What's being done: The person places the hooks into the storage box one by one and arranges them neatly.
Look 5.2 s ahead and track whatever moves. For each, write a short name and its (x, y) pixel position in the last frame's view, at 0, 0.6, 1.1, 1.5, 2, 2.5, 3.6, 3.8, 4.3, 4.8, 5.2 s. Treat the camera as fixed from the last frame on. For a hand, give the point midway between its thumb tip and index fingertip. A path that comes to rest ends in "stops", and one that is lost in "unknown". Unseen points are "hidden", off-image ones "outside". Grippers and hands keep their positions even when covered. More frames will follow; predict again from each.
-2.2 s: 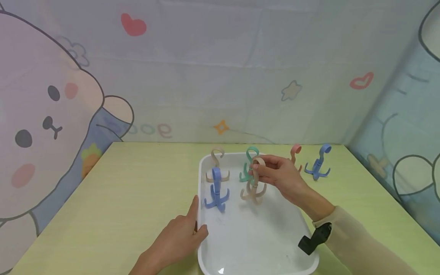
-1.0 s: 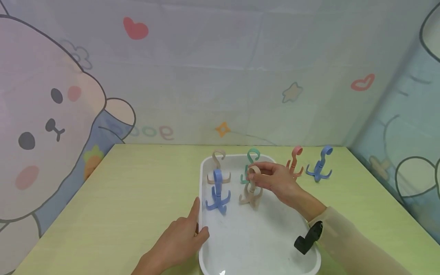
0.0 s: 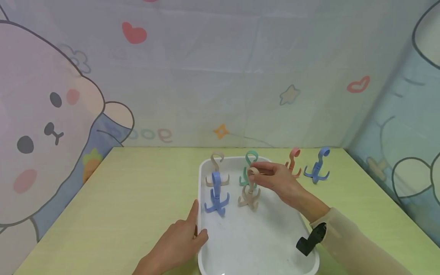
right hand: (247, 169) (251, 165) (263, 158) (271, 156) (283, 155) (290, 156) (293, 157) (293, 156) (290, 153) (287, 152) (285, 151)

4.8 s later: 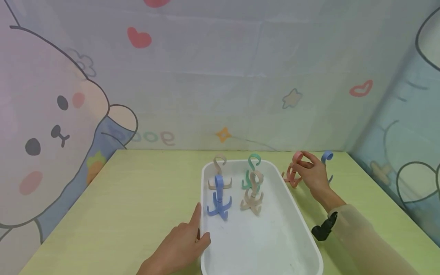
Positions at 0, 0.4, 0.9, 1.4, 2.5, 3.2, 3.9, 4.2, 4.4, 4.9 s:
pink plastic hook: (294, 170) (292, 170) (292, 169) (294, 169) (293, 169) (291, 168) (284, 168) hidden hidden hidden
right hand: (290, 155) (288, 154) (289, 153) (293, 152) (297, 152) (300, 150) (299, 150) (296, 151) (295, 152) (292, 155)

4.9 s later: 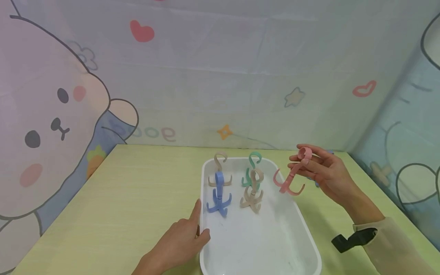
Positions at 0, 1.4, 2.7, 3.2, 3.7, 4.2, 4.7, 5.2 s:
pink plastic hook: (293, 173) (270, 190) (245, 209) (239, 213) (230, 220) (224, 224) (221, 227) (221, 228)
right hand: (293, 154) (267, 169) (238, 189) (232, 193) (224, 200) (219, 205) (216, 207) (214, 208)

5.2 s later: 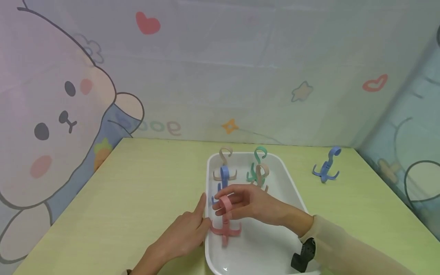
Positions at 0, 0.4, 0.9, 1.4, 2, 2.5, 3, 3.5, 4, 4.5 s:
right hand: (219, 203) (221, 204) (221, 206) (223, 202) (237, 184) (253, 179) (269, 177) (280, 170) (296, 160) (303, 160)

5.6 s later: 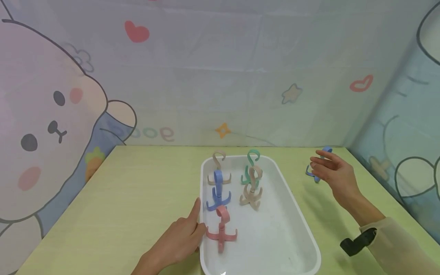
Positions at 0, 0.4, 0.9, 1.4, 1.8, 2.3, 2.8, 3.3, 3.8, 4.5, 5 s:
right hand: (307, 158) (311, 157) (314, 156) (319, 155) (322, 155) (325, 154) (323, 153) (321, 151) stops

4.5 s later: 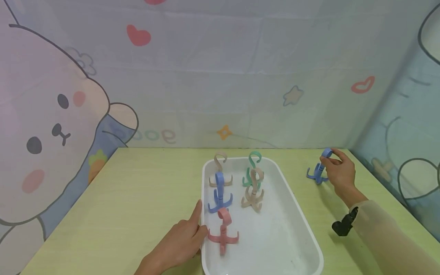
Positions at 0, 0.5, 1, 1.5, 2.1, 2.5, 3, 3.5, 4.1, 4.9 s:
blue plastic hook: (321, 167) (320, 167) (319, 167) (317, 166) (314, 166) (312, 166) (310, 166) (306, 166) (300, 167) (294, 172)
right hand: (318, 151) (319, 151) (319, 150) (317, 151) (314, 150) (314, 150) (312, 150) (308, 149) (302, 151) (296, 155)

